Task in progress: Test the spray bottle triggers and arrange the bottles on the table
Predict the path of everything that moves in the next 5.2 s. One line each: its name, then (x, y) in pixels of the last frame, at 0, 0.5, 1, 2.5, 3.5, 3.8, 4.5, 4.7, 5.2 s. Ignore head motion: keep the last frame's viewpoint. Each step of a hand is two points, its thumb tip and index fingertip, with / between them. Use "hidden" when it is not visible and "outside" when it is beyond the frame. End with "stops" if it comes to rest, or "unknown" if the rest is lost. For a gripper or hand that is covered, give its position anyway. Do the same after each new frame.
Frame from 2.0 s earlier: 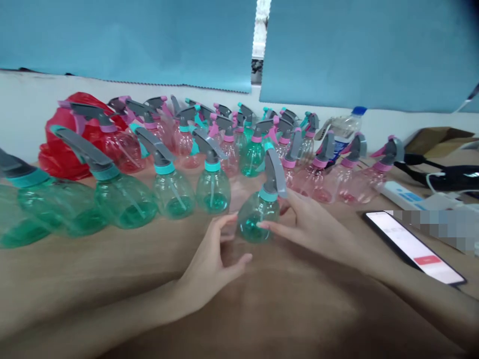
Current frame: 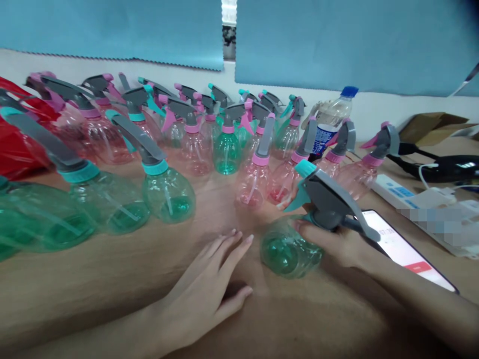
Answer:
left hand: (245, 286)/(251, 240) (246, 286)/(253, 246) (249, 289)/(254, 252) stops
right hand: (294, 219)/(311, 226) (281, 216)/(261, 213) (281, 215)/(273, 219) (284, 217)/(288, 218) (293, 217)/(298, 220) (285, 217)/(273, 207) (279, 216)/(275, 227) (280, 215)/(280, 230) (280, 217)/(280, 226)

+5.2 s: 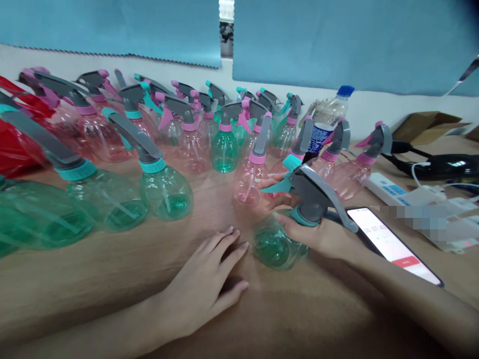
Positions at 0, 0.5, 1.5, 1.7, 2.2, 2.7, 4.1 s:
right hand: (275, 214)/(274, 223) (269, 216)/(267, 220) (278, 213)/(292, 227) (280, 211)/(292, 224) (276, 213)/(260, 205) (273, 210)/(262, 194) (276, 214)/(273, 217)

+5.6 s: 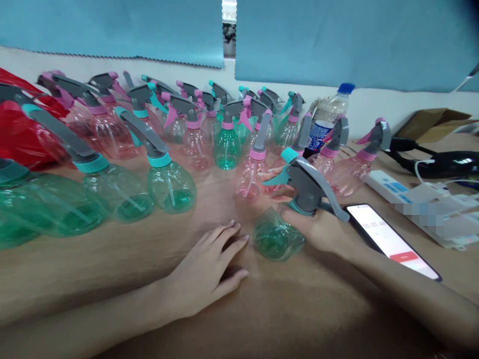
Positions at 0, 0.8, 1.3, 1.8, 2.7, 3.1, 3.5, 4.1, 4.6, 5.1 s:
green spray bottle with teal and gray trigger head: (292, 213) (291, 213) (290, 213) (290, 212) (295, 216) (291, 215) (287, 216) (273, 209) (216, 177) (214, 169)
left hand: (245, 271)/(249, 239) (244, 272)/(250, 239) (245, 272)/(250, 239) (245, 272)/(250, 239) (244, 271)/(248, 240) (244, 272)/(249, 239) (244, 271)/(249, 238) (247, 300)/(257, 278) (249, 312)/(258, 302) (247, 308)/(257, 299)
right hand: (278, 207)/(269, 193) (273, 206)/(260, 183) (274, 205)/(268, 199) (274, 204)/(268, 198) (281, 205)/(282, 214) (274, 204)/(269, 208) (261, 216)/(266, 209) (270, 232)/(284, 206) (205, 194)/(224, 177) (204, 186)/(222, 162)

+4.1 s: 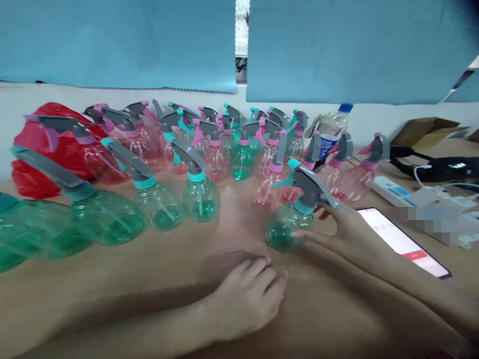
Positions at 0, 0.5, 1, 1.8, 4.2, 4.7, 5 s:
green spray bottle with teal and gray trigger head: (296, 212) (241, 186) (238, 180) (238, 175) stops
pink spray bottle with pink and gray trigger head: (272, 175) (272, 175) (272, 175) (271, 172) (336, 219) (325, 215) (327, 215)
left hand: (281, 294)/(286, 275) (283, 306)/(290, 297) (281, 301)/(288, 294) (274, 284)/(285, 279) (283, 270)/(287, 236) (285, 267)/(284, 231) (285, 267)/(280, 234)
right hand: (297, 233)/(305, 210) (236, 202)/(248, 187) (234, 194)/(245, 173) (259, 179)/(276, 169) (329, 213)/(348, 220) (313, 210)/(302, 194) unknown

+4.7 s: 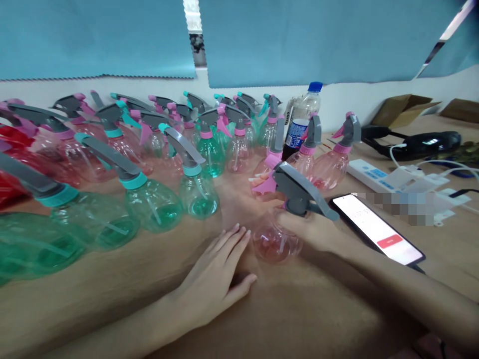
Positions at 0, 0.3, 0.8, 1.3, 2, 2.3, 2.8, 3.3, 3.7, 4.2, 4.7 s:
pink spray bottle with pink and gray trigger head: (287, 218) (289, 219) (293, 220) (295, 220) (296, 220) (297, 220) (296, 219) (297, 217) stops

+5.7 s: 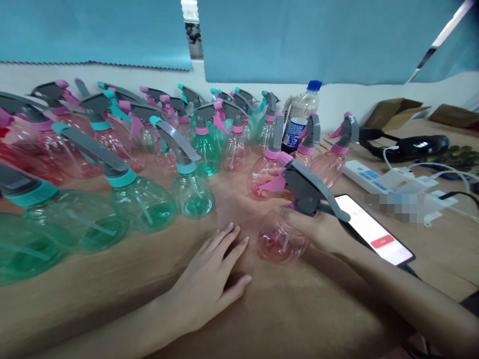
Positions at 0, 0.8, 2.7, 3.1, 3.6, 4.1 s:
pink spray bottle with pink and gray trigger head: (293, 217) (272, 214) (270, 207) stops
left hand: (248, 278)/(248, 241) (247, 278)/(244, 240) (238, 270)/(241, 240) stops
right hand: (282, 212)/(274, 204) (260, 207)/(251, 200) (264, 202)/(271, 201) (264, 203)/(274, 205) (261, 204)/(257, 194) (264, 204)/(268, 198)

